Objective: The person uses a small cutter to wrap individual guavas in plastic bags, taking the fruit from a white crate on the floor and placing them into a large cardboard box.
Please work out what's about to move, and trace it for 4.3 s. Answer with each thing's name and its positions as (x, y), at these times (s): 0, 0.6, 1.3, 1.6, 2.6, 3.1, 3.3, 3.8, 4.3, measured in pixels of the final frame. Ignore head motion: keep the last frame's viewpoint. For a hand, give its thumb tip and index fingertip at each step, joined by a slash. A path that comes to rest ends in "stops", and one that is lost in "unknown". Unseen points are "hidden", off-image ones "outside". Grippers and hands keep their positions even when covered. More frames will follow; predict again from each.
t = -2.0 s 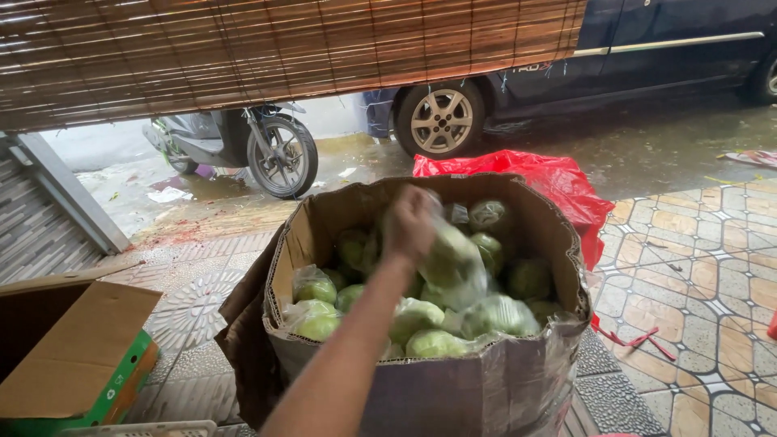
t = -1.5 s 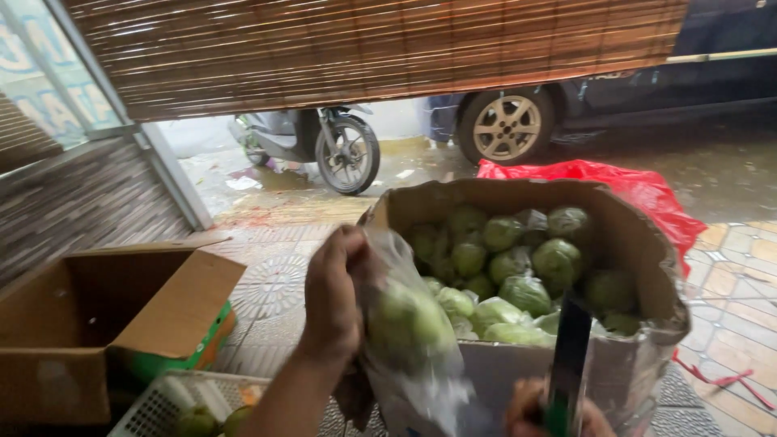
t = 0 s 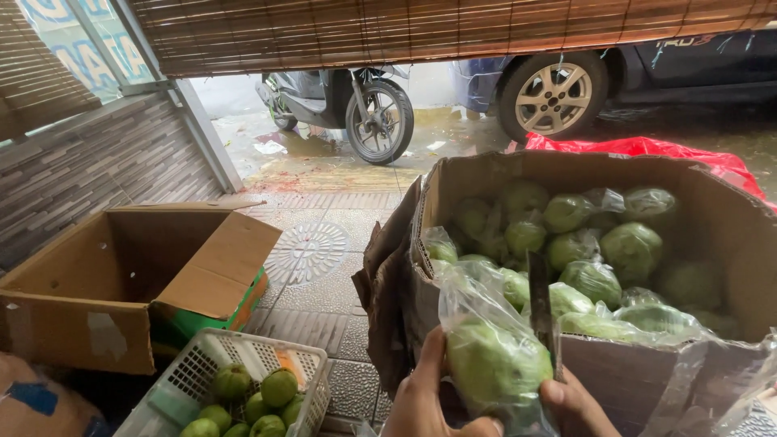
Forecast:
green guava: (495, 367) (483, 380) (416, 343) (440, 361) (447, 362) (477, 383) (464, 392) (440, 357) (480, 377)
clear plastic bag: (488, 342) (468, 378) (418, 340) (446, 351) (454, 358) (478, 370) (467, 387) (441, 371) (472, 378)
green-handled box cutter: (546, 340) (549, 402) (472, 387) (496, 392) (538, 392) (528, 370) (517, 360) (518, 360) (531, 384)
left hand: (488, 418)/(472, 325) (451, 372)/(474, 354) (398, 304)/(393, 326) (428, 321)/(414, 343) (428, 323)/(422, 342) (464, 342)/(464, 361) (435, 327)/(443, 360) (389, 298)/(407, 322) (511, 400)/(479, 342)
right hand: (545, 389)/(500, 348) (528, 436)/(507, 361) (498, 422)/(468, 372) (505, 413)/(477, 365) (498, 400)/(494, 372) (491, 376)/(505, 380) (485, 389)/(486, 390) (472, 383)/(503, 392) (500, 389)/(516, 400)

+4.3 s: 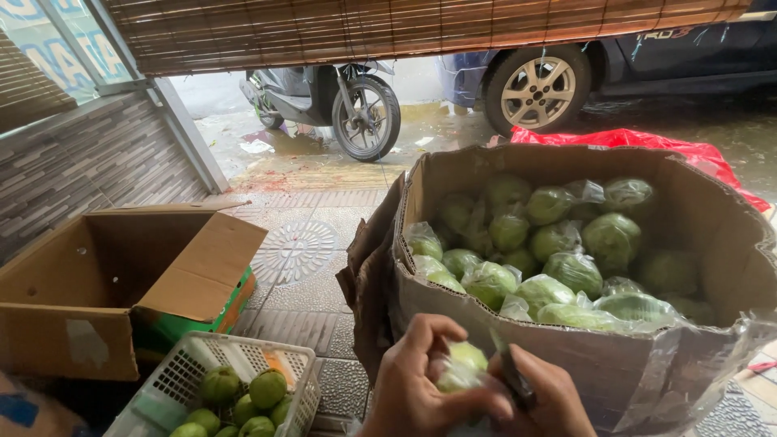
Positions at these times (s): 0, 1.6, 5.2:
green guava: (463, 369) (500, 396) (254, 383)
clear plastic bag: (455, 370) (453, 347) outside
green-handled box cutter: (512, 374) (546, 359) (486, 409)
left hand: (491, 390)/(461, 336) (417, 304)/(423, 322) (263, 366)/(247, 350)
right hand: (482, 380)/(498, 390) (536, 412)/(503, 337) outside/(482, 399)

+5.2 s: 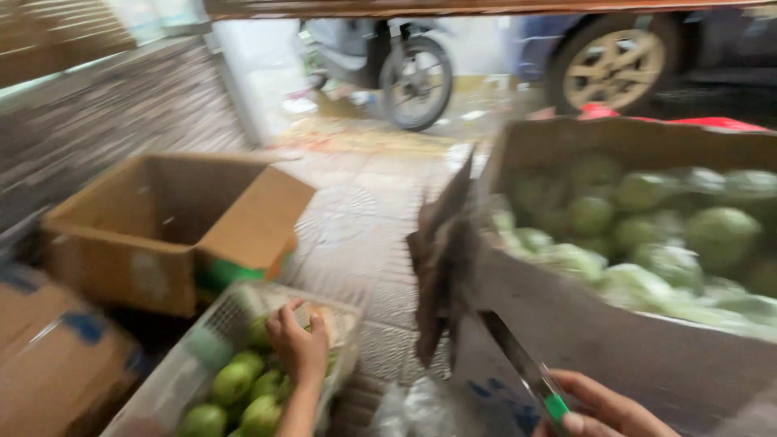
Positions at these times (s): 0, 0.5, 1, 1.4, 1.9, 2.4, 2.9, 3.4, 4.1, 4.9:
green guava: (745, 313) (745, 313) outside outside (684, 367) (608, 391) (549, 381) (526, 366) (496, 346) (534, 379)
clear plastic bag: (745, 311) (745, 311) outside outside (672, 341) (605, 376) (543, 370) (521, 355) (491, 334) (515, 367)
green-handled box cutter: (540, 388) outside outside outside (743, 328) (635, 366) (571, 416) (555, 373) (655, 396) (567, 424)
left hand: (312, 318)/(299, 301) (704, 282)/(705, 254) outside/(776, 258) outside (658, 376)/(659, 342) (599, 344)/(602, 357) (543, 329)/(517, 343) (576, 358)/(546, 382) (462, 281)/(450, 320) (465, 285)/(482, 313)
right hand: (565, 419)/(535, 378) outside outside outside/(771, 302) (726, 416)/(650, 306) (607, 434)/(596, 328) (592, 436)/(567, 353) (564, 403)/(562, 331) (626, 405)/(612, 343) (536, 430)/(563, 434)

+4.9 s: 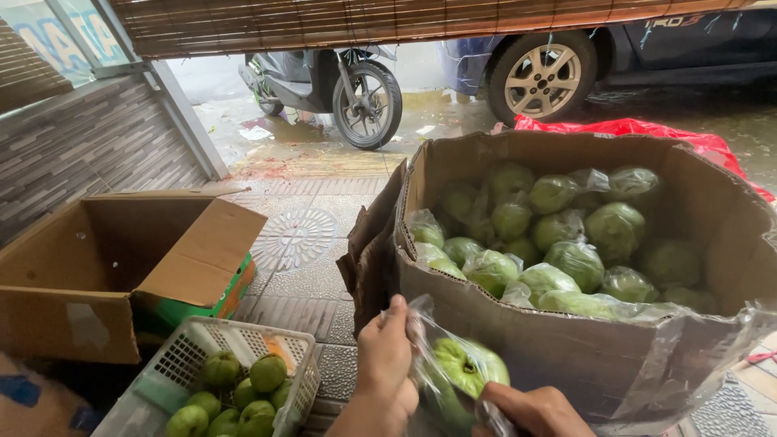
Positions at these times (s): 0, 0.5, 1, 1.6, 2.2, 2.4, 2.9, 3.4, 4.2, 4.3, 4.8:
green guava: (464, 380) (420, 371) (431, 385) (445, 404) (447, 383) (460, 378) (472, 364) (457, 363) (440, 339) (440, 337) (443, 354)
clear plastic bag: (447, 370) (423, 361) (434, 364) (447, 367) (409, 371) (419, 363) (479, 357) (461, 355) (439, 321) (438, 320) (445, 339)
green-handled box cutter: (495, 419) (499, 402) (474, 372) (488, 368) (499, 358) (517, 351) (537, 340) (548, 351) (547, 328) (535, 332) (531, 339)
left hand: (398, 298)/(414, 322) (398, 284)/(403, 323) (456, 332)/(441, 363) (421, 327)/(416, 377) (347, 277)/(356, 321) (372, 283)/(389, 318) (478, 418)/(455, 301) (483, 416)/(450, 324) (474, 391)/(412, 303) (482, 389)/(406, 301) (459, 404)/(422, 311)
right hand: (469, 428)/(493, 429) (492, 411)/(476, 341) (474, 405)/(469, 323) (455, 398)/(469, 364) (484, 414)/(453, 343) (495, 413)/(466, 325) (496, 393)/(488, 322) (508, 349)/(512, 351) (498, 348)/(518, 353) (482, 362)/(510, 364) (502, 341)/(510, 359)

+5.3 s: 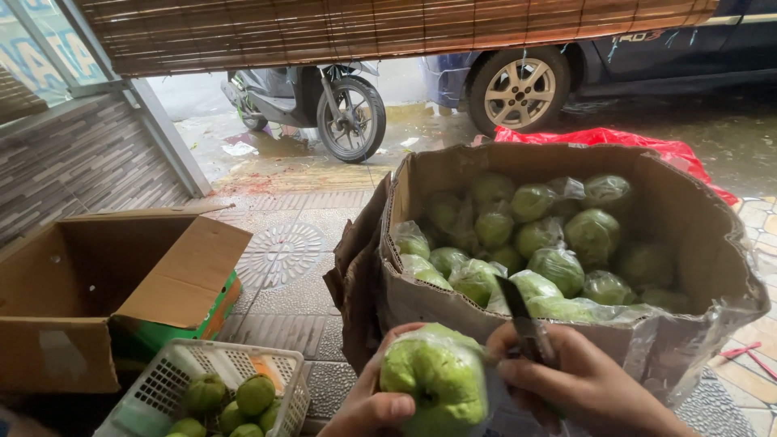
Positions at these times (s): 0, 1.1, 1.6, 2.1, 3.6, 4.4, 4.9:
green guava: (433, 380) (427, 365) (450, 386) (458, 401) (399, 373) (402, 340) (441, 376)
clear plastic bag: (444, 356) (438, 340) (463, 381) (502, 384) hidden hidden hidden
green-handled box cutter: (532, 337) (521, 345) (511, 353) (567, 330) (484, 386) (512, 333) (552, 363)
left hand: (411, 404)/(432, 328) (416, 412)/(414, 317) (487, 422)/(426, 338) outside/(464, 351) (340, 340)/(429, 346) (349, 308)/(405, 303) (393, 327)/(459, 320)
right hand: (497, 358)/(494, 364) (486, 366)/(494, 363) (481, 372)/(486, 377) (553, 365)/(564, 361) (488, 411)/(462, 396) (546, 365)/(512, 337) (559, 382)/(525, 298)

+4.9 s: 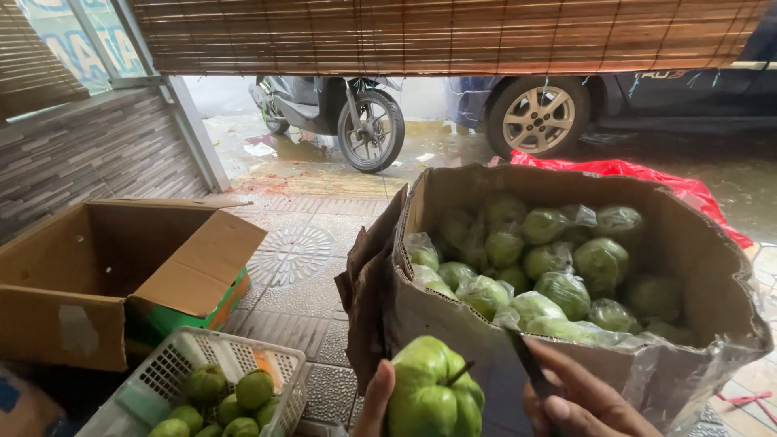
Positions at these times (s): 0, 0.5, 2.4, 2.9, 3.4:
green-handled box cutter: (544, 388) hidden hidden (500, 415) (502, 411)
left hand: (392, 338)/(457, 338) (417, 371)/(457, 365) (418, 390)/(434, 358) (439, 403)/(437, 360) (424, 388)/(433, 356)

